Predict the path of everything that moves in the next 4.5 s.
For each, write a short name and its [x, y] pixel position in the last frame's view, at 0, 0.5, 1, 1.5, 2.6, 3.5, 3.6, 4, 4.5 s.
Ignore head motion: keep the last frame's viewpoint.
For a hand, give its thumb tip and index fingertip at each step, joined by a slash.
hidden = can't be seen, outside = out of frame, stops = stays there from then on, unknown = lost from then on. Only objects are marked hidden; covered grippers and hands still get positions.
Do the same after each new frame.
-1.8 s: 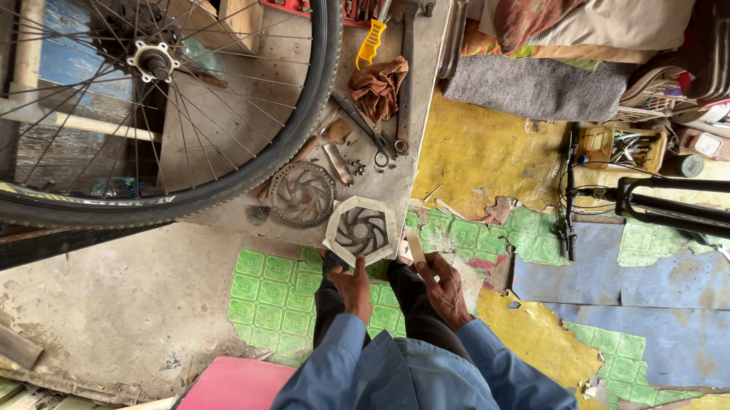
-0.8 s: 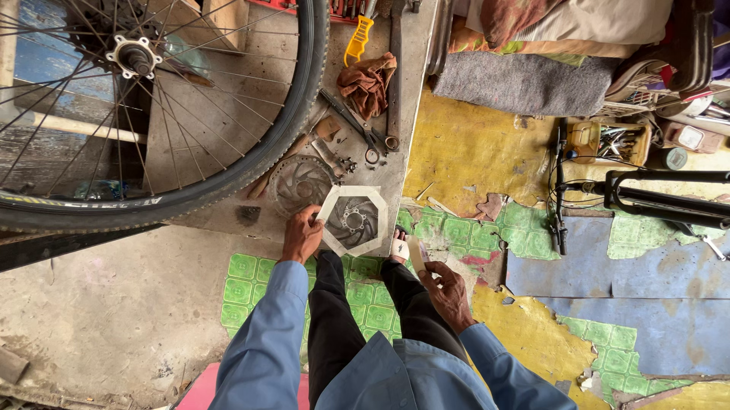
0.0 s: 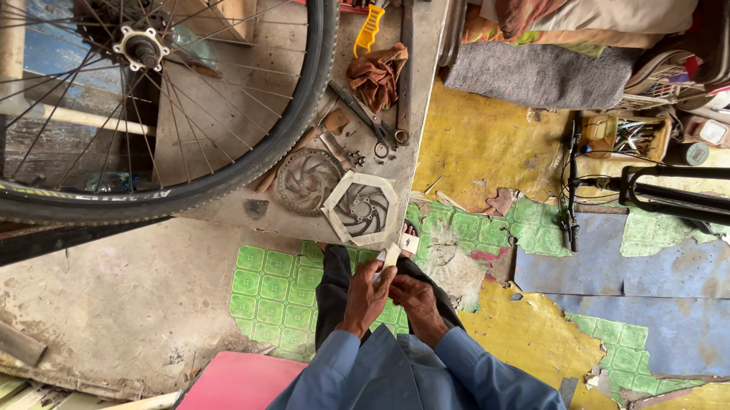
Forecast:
roll of masking tape: [386, 261] [377, 266] [370, 255] hidden hidden hidden hidden hidden hidden
left hand: [395, 267]/[384, 262] [386, 263]/[379, 264] [377, 250]/[359, 266] [371, 239]/[359, 247] [373, 241]/[365, 242] [376, 236]/[366, 243] [379, 238]/[369, 246] [384, 244]/[372, 258] [387, 242]/[374, 258]
right hand: [385, 283]/[380, 281] [387, 248]/[391, 247] [387, 233]/[391, 232] [388, 219]/[393, 217] [387, 219]/[393, 218] [373, 223]/[399, 218] [373, 228]/[400, 219] [370, 228]/[397, 218] [396, 173]/[410, 173]

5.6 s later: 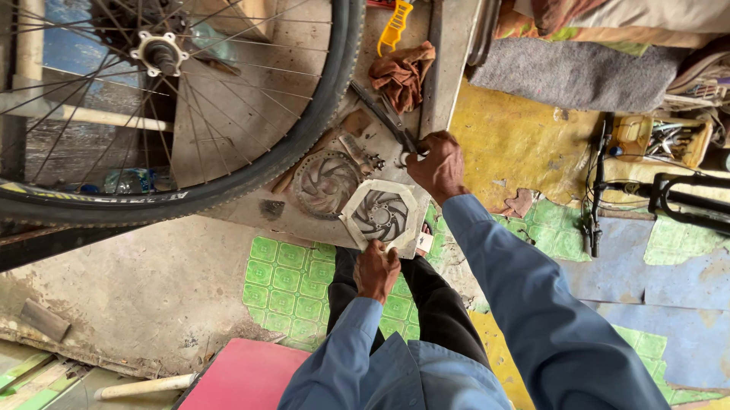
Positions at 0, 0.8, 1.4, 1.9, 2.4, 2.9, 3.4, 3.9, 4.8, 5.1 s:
roll of masking tape: [387, 253] [381, 267] [381, 267] [382, 268] [348, 286] [354, 273] [355, 270] [360, 269] [374, 275] [373, 274]
metal scissors: [401, 137] [433, 273] [421, 272] [421, 268] [452, 249] [404, 149] [399, 145] stops
left hand: [397, 246]/[384, 247] [384, 240]/[386, 248] [387, 238]/[386, 246] [386, 239]/[386, 249] [351, 261]/[352, 265] [356, 255]/[345, 231] [362, 248]/[357, 218] [360, 247]/[361, 219] [376, 260]/[379, 256] [384, 266]/[381, 258]
right hand: [410, 149]/[414, 142] [439, 302]/[453, 292] [428, 295]/[443, 281] [427, 283]/[437, 277] [437, 262]/[458, 249] [404, 166]/[411, 164] [389, 242]/[424, 222] [392, 234]/[418, 222] [396, 261]/[390, 263] [390, 261]/[393, 263]

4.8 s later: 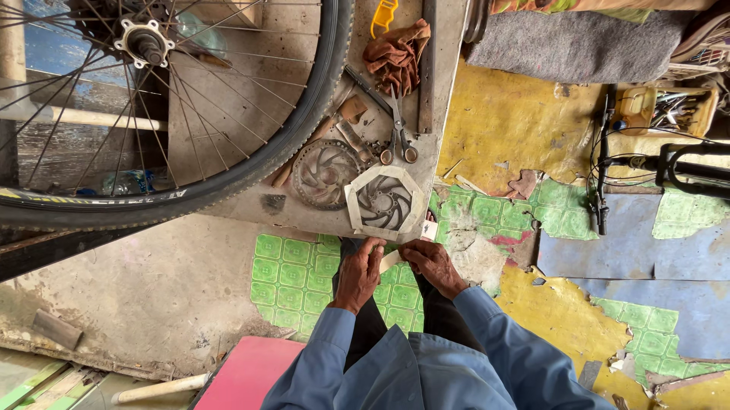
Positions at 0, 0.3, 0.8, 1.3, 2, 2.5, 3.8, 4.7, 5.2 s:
roll of masking tape: [381, 264] [379, 263] [381, 256] hidden hidden hidden [385, 244] stops
metal scissors: [398, 128] [398, 128] [398, 128] [398, 128] [398, 128] [398, 128] [398, 128] [395, 126] [424, 186]
reddish-brown rag: [396, 56] [396, 56] [396, 56] [396, 56] [396, 56] [396, 56] [396, 56] [396, 56] [398, 93]
left hand: [382, 249]/[384, 245] [390, 254]/[386, 246] [392, 248]/[375, 255] [386, 237]/[375, 246] [389, 240]/[378, 238] [398, 234]/[378, 235] [394, 244]/[379, 255] stops
right hand: [402, 249]/[396, 251] [396, 248]/[399, 251] [407, 240]/[411, 240] [404, 222]/[410, 222] [401, 219]/[410, 218] [401, 216]/[411, 215] [387, 232]/[417, 224] [385, 146]/[405, 142] [430, 190]/[419, 188]

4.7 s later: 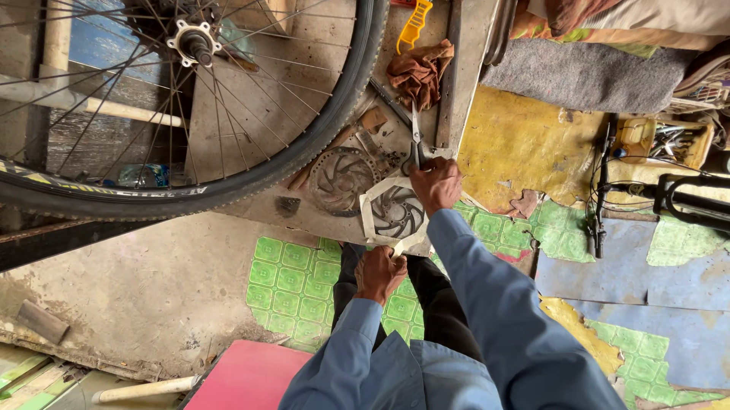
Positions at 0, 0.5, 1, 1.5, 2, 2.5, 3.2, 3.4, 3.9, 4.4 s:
roll of masking tape: [395, 255] [392, 255] [388, 258] [384, 258] [382, 258] stops
metal scissors: [416, 139] [438, 198] [449, 237] [426, 277] [419, 276] [415, 275] [407, 272] [407, 273] [412, 286] [407, 278]
reddish-brown rag: [419, 74] [418, 108] stops
left hand: [407, 255]/[392, 260] [404, 256]/[391, 263] [401, 254]/[389, 255] [393, 254]/[384, 263] [394, 251]/[389, 267] [392, 250]/[385, 265] [388, 249]/[381, 269] [388, 249]/[381, 268] [385, 247]/[376, 253] [383, 246]/[380, 246]
right hand: [402, 157]/[421, 154] [443, 202]/[432, 200] [455, 247]/[444, 236] [434, 301]/[450, 286] [427, 300]/[443, 285] [420, 300]/[437, 285] [410, 296]/[427, 284] [410, 298]/[426, 285] [418, 314]/[436, 297] [411, 303]/[426, 292]

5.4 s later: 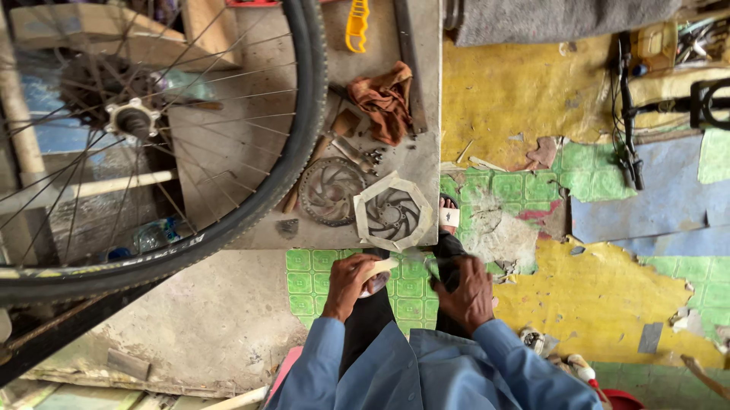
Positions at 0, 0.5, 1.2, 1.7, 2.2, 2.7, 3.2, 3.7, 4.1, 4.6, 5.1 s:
roll of masking tape: [372, 280] [346, 277] [360, 275] [367, 273] [393, 277] [397, 278] [393, 269] hidden hidden hidden hidden
metal scissors: [428, 263] [393, 160] [383, 154] stops
left hand: [371, 262]/[381, 265] [345, 273]/[352, 279] [357, 273]/[367, 284] [366, 271]/[372, 282] [392, 276]/[394, 283] [402, 269]/[390, 284] [394, 260]/[388, 276] [365, 238]/[353, 248] [357, 239]/[350, 241] [359, 238]/[352, 238] [364, 228]/[350, 239]
right hand: [433, 281]/[455, 257] [392, 168]/[404, 157] [393, 247]/[421, 214] [413, 234]/[423, 190] [400, 256]/[395, 248] [404, 265]/[413, 265] [400, 250]/[407, 247] [366, 234]/[372, 231] [359, 230]/[365, 228] [358, 229]/[366, 225] [370, 215]/[374, 204]

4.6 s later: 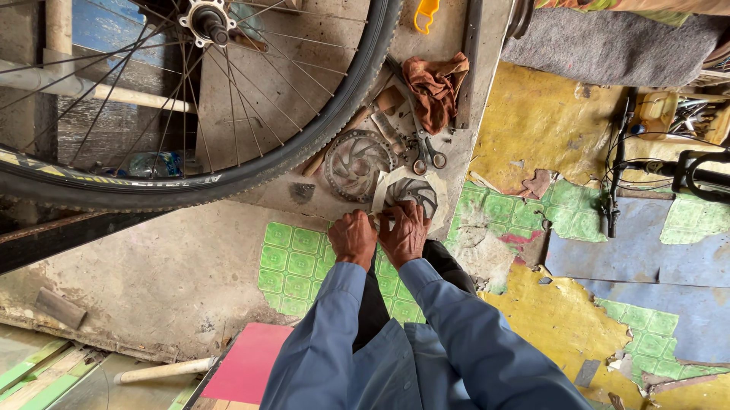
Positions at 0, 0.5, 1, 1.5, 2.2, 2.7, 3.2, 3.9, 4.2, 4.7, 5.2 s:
roll of masking tape: hidden hidden hidden [364, 222] [363, 219] [362, 221] [362, 220] [362, 222] [362, 222] [360, 223] [329, 241]
metal scissors: [422, 137] [422, 137] [422, 137] [425, 145] [431, 236] [409, 248] [399, 243] [398, 240] [396, 239] [396, 238] [434, 198]
left hand: [369, 219]/[361, 218] [377, 210]/[360, 218] [367, 210]/[360, 210] [364, 207]/[360, 206] [364, 200]/[367, 209] [362, 201]/[365, 210] [362, 203]/[365, 211] [361, 204]/[366, 213] [364, 203]/[365, 213] [361, 202]/[363, 213] [332, 220]/[330, 226]
right hand: [375, 209]/[383, 206] [392, 197]/[398, 187] [381, 206]/[394, 195] [418, 158]/[435, 151] [429, 253]/[444, 237] [416, 273]/[432, 257] [407, 267]/[422, 253] [405, 266]/[420, 249] [401, 262]/[418, 247] [406, 258]/[417, 247] [435, 212]/[449, 193]

